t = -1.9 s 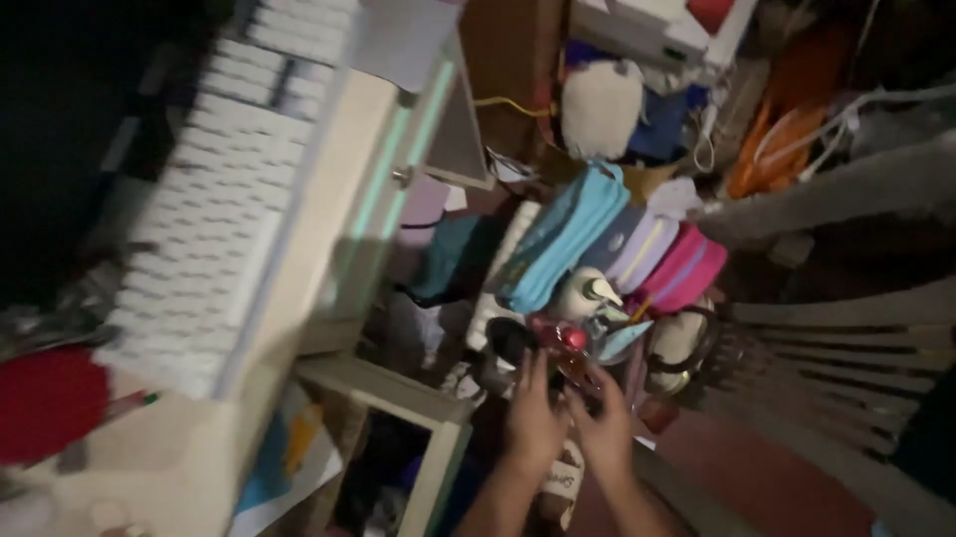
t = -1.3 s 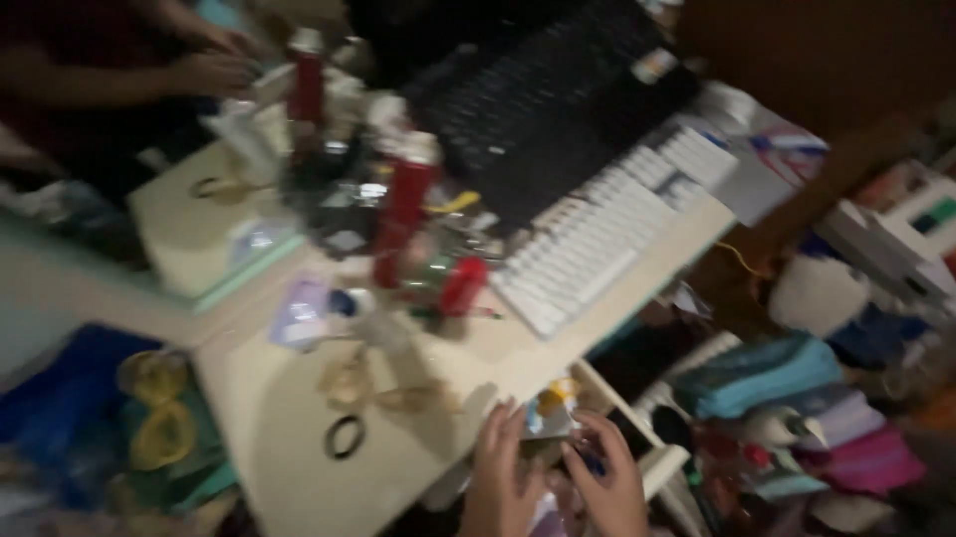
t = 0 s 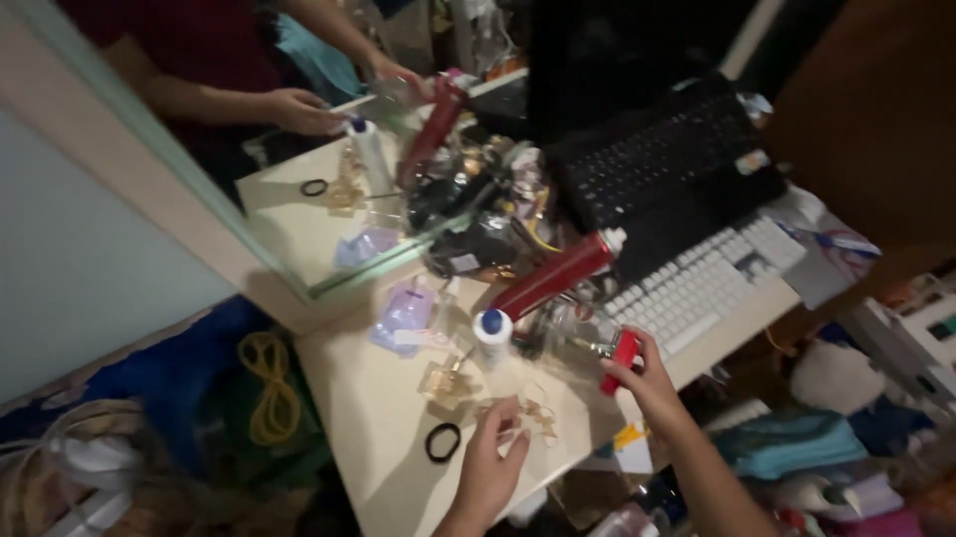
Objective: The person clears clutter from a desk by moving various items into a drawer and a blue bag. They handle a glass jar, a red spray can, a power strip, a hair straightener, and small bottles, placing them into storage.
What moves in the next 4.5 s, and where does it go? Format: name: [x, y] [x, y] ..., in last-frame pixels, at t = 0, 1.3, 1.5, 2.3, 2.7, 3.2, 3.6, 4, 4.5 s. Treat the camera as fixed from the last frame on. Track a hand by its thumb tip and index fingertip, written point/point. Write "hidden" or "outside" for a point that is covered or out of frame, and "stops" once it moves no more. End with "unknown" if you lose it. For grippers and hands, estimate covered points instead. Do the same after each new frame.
clear jar: [571, 337] [558, 507] [547, 514] [553, 511] [524, 507] [453, 468] stops
red jar lid: [618, 362] [611, 507] [648, 476] [611, 509] [610, 505] stops
green Milo packet: hidden [557, 505] [543, 510] [564, 505] [554, 509] [496, 483] outside outside outside
left hand: [526, 432]/[518, 401] [543, 454]/[569, 486] [508, 461]/[555, 483] [513, 479]/[560, 485] [479, 478]/[513, 465] [406, 477]/[399, 459] outside outside outside
right hand: [605, 359]/[622, 328] outside/[588, 489] outside/[646, 433] outside/[595, 512] [575, 521]/[573, 490] [501, 484]/[504, 459] [535, 524]/[539, 492] outside outside

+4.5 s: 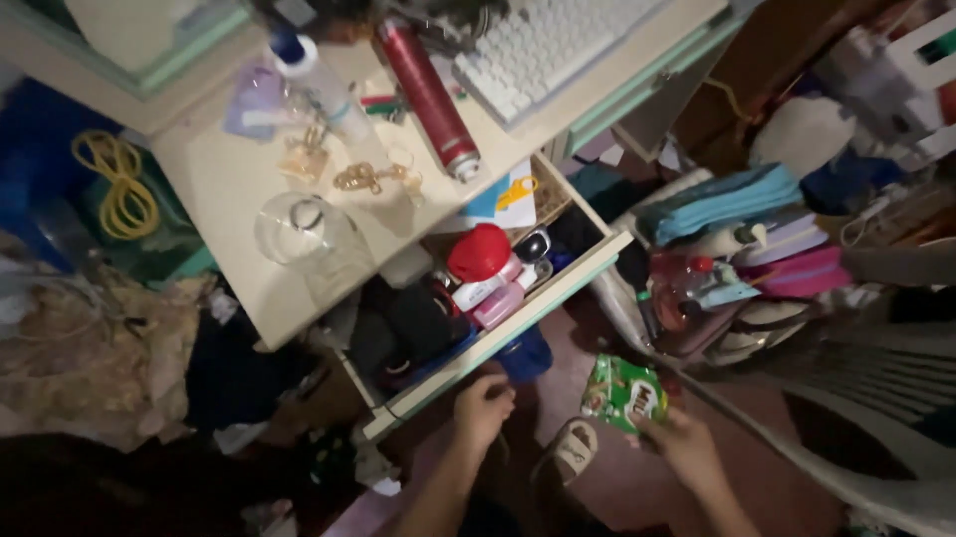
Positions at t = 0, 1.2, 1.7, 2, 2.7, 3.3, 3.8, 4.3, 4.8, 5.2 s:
clear jar: [299, 234] [299, 234] [299, 234] [299, 234] [299, 234] [299, 234] [305, 233] [288, 228] [374, 294] [452, 373]
green Milo packet: [624, 397] [523, 382] [525, 383] [508, 370] hidden hidden hidden hidden hidden hidden
small blue plastic bag: [523, 355] [514, 403] [514, 410] [510, 400] [531, 346] hidden hidden hidden hidden [532, 346]
left hand: [513, 391]/[511, 380] [534, 457]/[543, 441] [521, 479]/[527, 464] [497, 415]/[502, 408] [507, 353]/[503, 351] [292, 284]/[273, 271] [270, 245]/[272, 206] [253, 250]/[242, 189] [346, 309]/[345, 253] [449, 407]/[402, 345]
right hand: [634, 417]/[635, 423] [583, 394]/[552, 388] [515, 415]/[521, 426] [525, 428]/[526, 432] [540, 357]/[542, 342] [399, 287]/[398, 271] [315, 260]/[341, 206] [328, 246]/[339, 204] [565, 309]/[556, 318] [529, 363]/[526, 363]

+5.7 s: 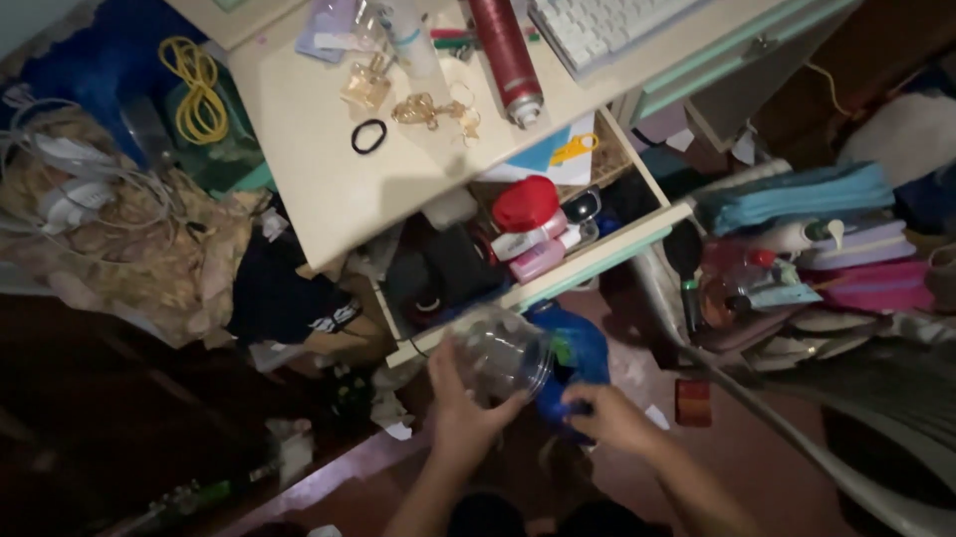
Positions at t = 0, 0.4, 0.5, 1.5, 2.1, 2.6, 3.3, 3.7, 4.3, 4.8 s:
clear jar: [499, 355] [564, 372] [565, 377] [554, 362] [553, 359] [481, 348] [482, 309] [434, 207] [373, 152] [387, 167]
small blue plastic bag: [574, 362] [586, 390] [582, 393] [580, 374] [572, 361] [555, 329] [544, 334] [533, 335] hidden hidden
gold ornamental hair clip: [429, 110] [429, 110] [429, 110] [429, 110] [429, 110] [429, 110] [429, 110] [429, 110] [428, 113] [415, 69]
left hand: [527, 395]/[454, 330] [567, 410]/[566, 363] [560, 396]/[581, 374] [560, 381]/[578, 370] [564, 388]/[546, 334] [484, 376]/[432, 333] [468, 326]/[437, 298] [415, 214]/[399, 203] [345, 141]/[355, 146] [366, 153]/[378, 154]
right hand: [568, 420]/[556, 413] [584, 488]/[574, 481] [585, 489]/[573, 479] [580, 465]/[577, 456] [580, 439]/[566, 429] [547, 308]/[549, 303] [539, 317]/[555, 328] [534, 301]/[565, 293] [455, 146]/[464, 116] [416, 88]/[428, 83]

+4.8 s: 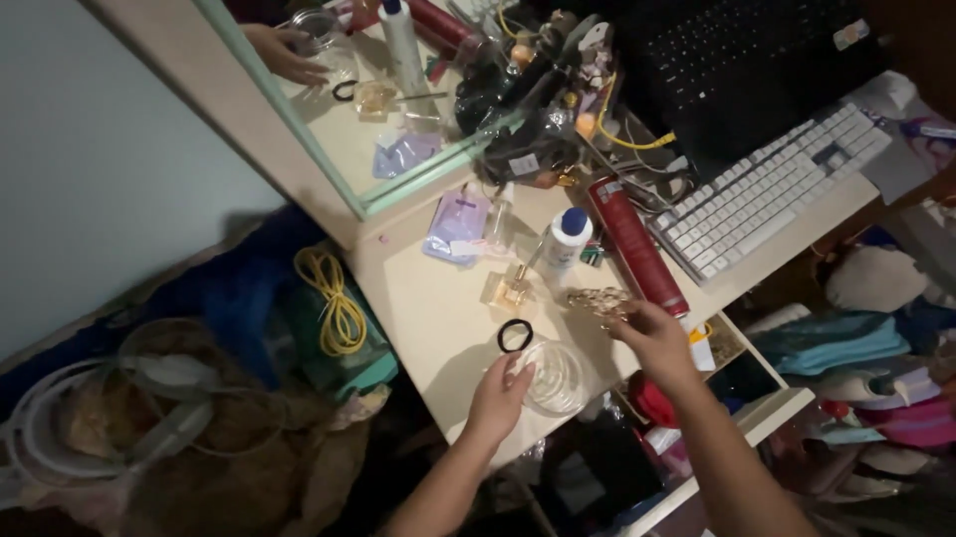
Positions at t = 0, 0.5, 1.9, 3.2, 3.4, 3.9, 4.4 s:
gold ornamental hair clip: [597, 301] [545, 375] [556, 386] stops
thin metal hair pin: [529, 260] [529, 260] [529, 260] [536, 261] [539, 258] [533, 235] [526, 210]
red and green hair clips: [593, 254] [593, 254] [593, 254] [593, 254] [593, 254] [599, 237] [607, 219]
left hand: [531, 366]/[524, 356] [491, 380]/[485, 363] [490, 379]/[483, 375] [536, 304]/[537, 289] [534, 277]/[536, 266] [539, 264]/[535, 249] [530, 234]/[525, 226]
right hand: [607, 322]/[609, 312] [567, 387]/[565, 367] [588, 387]/[584, 375] [626, 376]/[621, 355] [619, 310]/[617, 287] [586, 259]/[579, 246] [614, 233]/[597, 203]

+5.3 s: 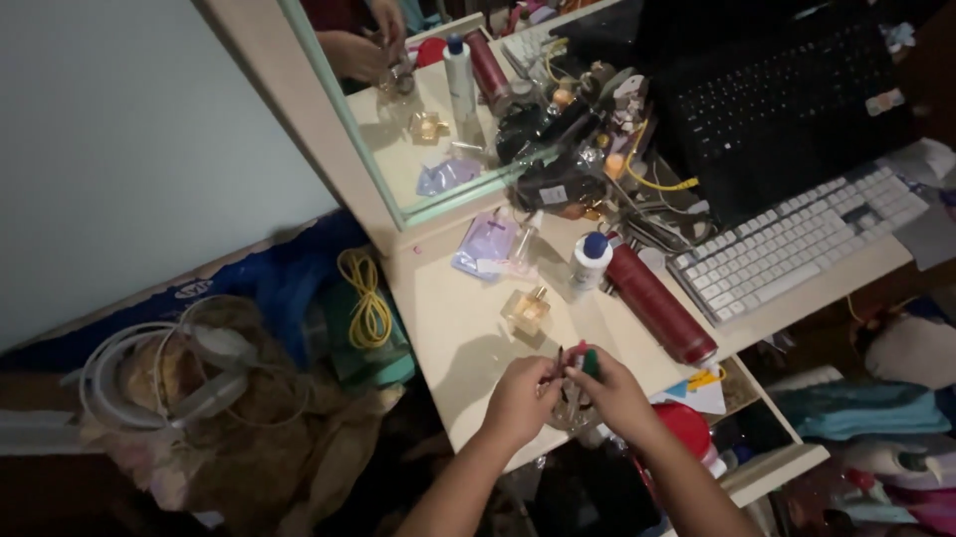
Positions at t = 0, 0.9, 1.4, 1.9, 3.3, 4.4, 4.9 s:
clear jar: [569, 403] [567, 395] [572, 400] [566, 348] [556, 352] stops
red spray can: [659, 304] [659, 304] [659, 304] [637, 293] [627, 311] stops
gold ornamental hair clip: hidden [566, 410] [572, 415] [566, 360] [548, 364] stops
black hair tie: hidden [575, 387] [569, 360] [563, 335] hidden hidden hidden
red and green hair clips: [584, 362] [562, 361] [565, 371] [557, 338] [546, 326] stops
small white-lidded pot: hidden hidden hidden [653, 262] hidden [648, 308] [582, 338]
left hand: [559, 381]/[557, 382] [544, 380]/[540, 364] [556, 377]/[560, 372] [540, 347]/[539, 343] [647, 354]/[649, 336] [531, 374]/[537, 355] [548, 364]/[542, 342]
right hand: [568, 369]/[561, 360] [568, 388]/[578, 352] [563, 402]/[563, 347] [647, 346]/[671, 298] [630, 292]/[626, 272] [637, 320]/[656, 306] [577, 364]/[585, 323]

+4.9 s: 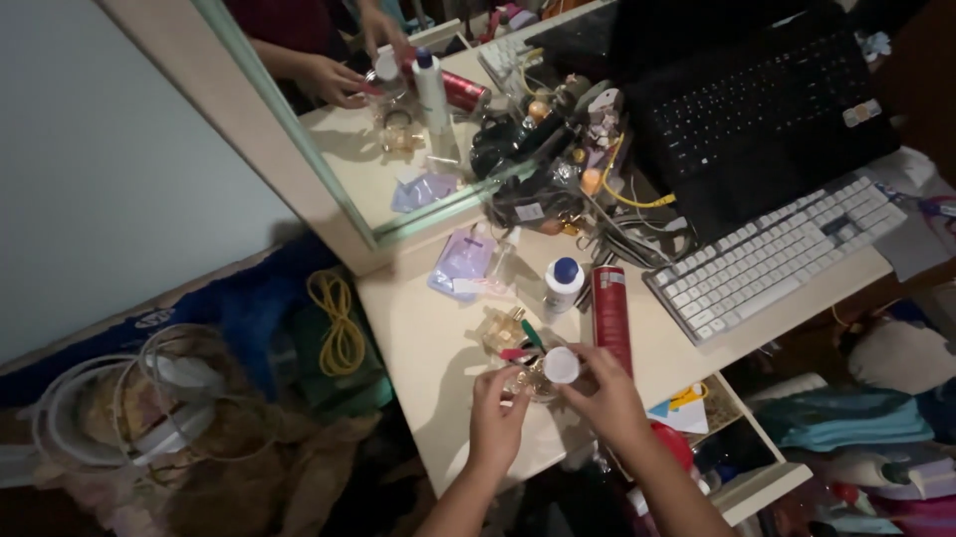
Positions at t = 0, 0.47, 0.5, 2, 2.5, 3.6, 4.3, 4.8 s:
black item in clear plastic wrapper: [535, 203] [535, 203] [535, 203] [535, 203] [537, 200] [483, 242] [440, 431] [444, 433]
left hand: [527, 390]/[522, 367] [526, 390]/[523, 369] [526, 390]/[523, 370] [491, 408]/[481, 377] [492, 399]/[482, 378] [417, 343]/[419, 326] [444, 443]/[435, 396] [429, 416]/[440, 409]
right hand: [557, 392]/[566, 348] [564, 396]/[559, 376] [565, 397]/[559, 382] [587, 255]/[591, 256] [568, 236]/[573, 226] [541, 220]/[540, 216] [472, 462]/[465, 427] [450, 457]/[459, 445]

